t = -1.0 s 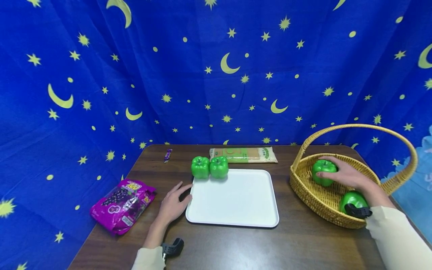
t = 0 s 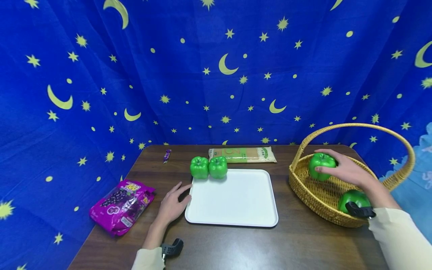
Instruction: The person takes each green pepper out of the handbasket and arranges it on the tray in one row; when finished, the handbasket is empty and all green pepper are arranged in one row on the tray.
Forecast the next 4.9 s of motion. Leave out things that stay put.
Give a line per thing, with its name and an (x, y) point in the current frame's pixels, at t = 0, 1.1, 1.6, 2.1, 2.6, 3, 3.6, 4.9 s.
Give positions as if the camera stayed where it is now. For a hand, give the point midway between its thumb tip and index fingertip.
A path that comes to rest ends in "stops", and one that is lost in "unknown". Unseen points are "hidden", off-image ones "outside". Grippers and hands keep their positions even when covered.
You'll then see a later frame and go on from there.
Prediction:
green bell pepper: (322, 167) (310, 173) (285, 172) (264, 167) (249, 166) (241, 164) (236, 167) (237, 168)
right hand: (316, 159) (301, 168) (276, 168) (260, 164) (243, 163) (237, 162) stops

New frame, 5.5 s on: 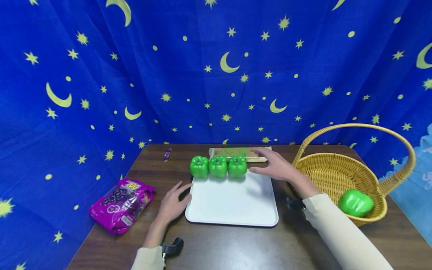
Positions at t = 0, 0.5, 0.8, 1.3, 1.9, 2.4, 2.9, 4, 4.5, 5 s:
green bell pepper: (356, 203) (356, 203) (356, 203) (356, 203) (357, 204) (343, 189) (340, 188) (334, 180) stops
right hand: (249, 160) (271, 169) (289, 170) (325, 174) (338, 188) (336, 173) (338, 183) (326, 173) (321, 175) (322, 176)

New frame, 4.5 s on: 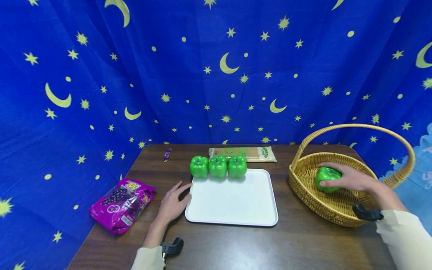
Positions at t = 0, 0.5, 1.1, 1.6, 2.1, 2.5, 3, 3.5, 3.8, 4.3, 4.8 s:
green bell pepper: (329, 179) (330, 180) (331, 178) (330, 175) (331, 171) (327, 170) (317, 172) (289, 173) (272, 171) (261, 167) (258, 167)
right hand: (321, 175) (321, 175) (323, 171) (323, 169) (322, 166) (318, 165) (307, 168) (280, 171) (263, 169) (256, 165) (253, 165)

